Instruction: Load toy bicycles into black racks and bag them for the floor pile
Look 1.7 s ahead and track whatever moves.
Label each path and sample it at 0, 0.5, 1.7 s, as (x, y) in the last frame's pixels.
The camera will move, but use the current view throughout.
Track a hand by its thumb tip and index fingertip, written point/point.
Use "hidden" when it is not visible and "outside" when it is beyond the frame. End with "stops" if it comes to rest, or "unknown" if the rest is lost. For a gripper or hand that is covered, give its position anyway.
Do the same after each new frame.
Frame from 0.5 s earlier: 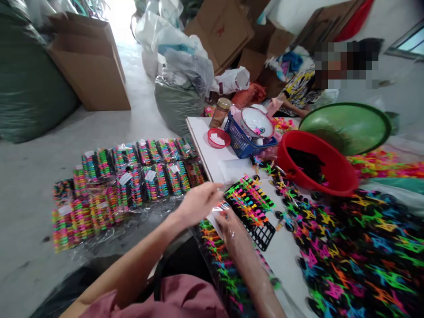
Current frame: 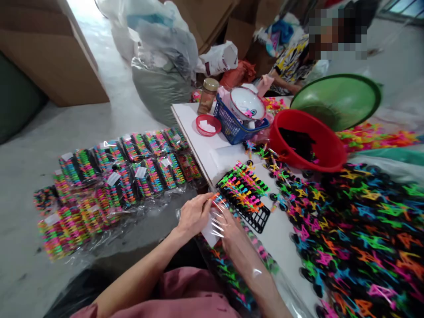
stack of black racks loaded with toy bicycles: (238, 261) (250, 251) (227, 232)
clear plastic bag: (244, 256) (253, 270) (218, 245)
left hand: (210, 200)/(215, 195) (212, 210)/(220, 202) (194, 193)/(197, 188)
right hand: (221, 223)/(210, 211) (227, 237)/(215, 226) (192, 207)/(189, 194)

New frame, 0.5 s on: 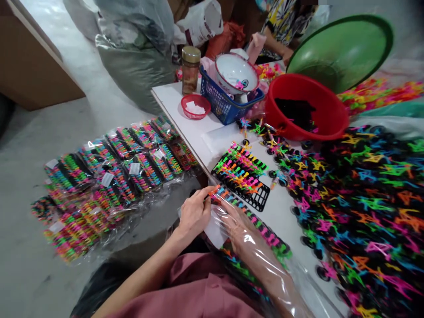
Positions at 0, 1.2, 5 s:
stack of black racks loaded with toy bicycles: (248, 240) (224, 221) (208, 238)
clear plastic bag: (255, 252) (219, 231) (223, 243)
left hand: (208, 199)/(216, 189) (188, 184)/(192, 177) (180, 181)/(185, 182)
right hand: (227, 223)/(213, 215) (189, 198)/(183, 185) (209, 230)/(201, 212)

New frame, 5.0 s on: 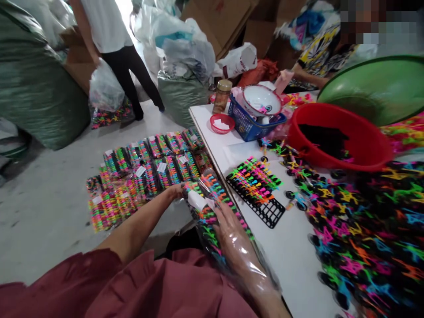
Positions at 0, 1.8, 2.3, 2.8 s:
stack of black racks loaded with toy bicycles: (215, 221) hidden (163, 179) (193, 187)
clear plastic bag: (229, 243) hidden (167, 181) (194, 192)
right hand: (217, 223)/(213, 206) (263, 112)/(260, 106) (187, 167)/(171, 163) (207, 182)/(202, 184)

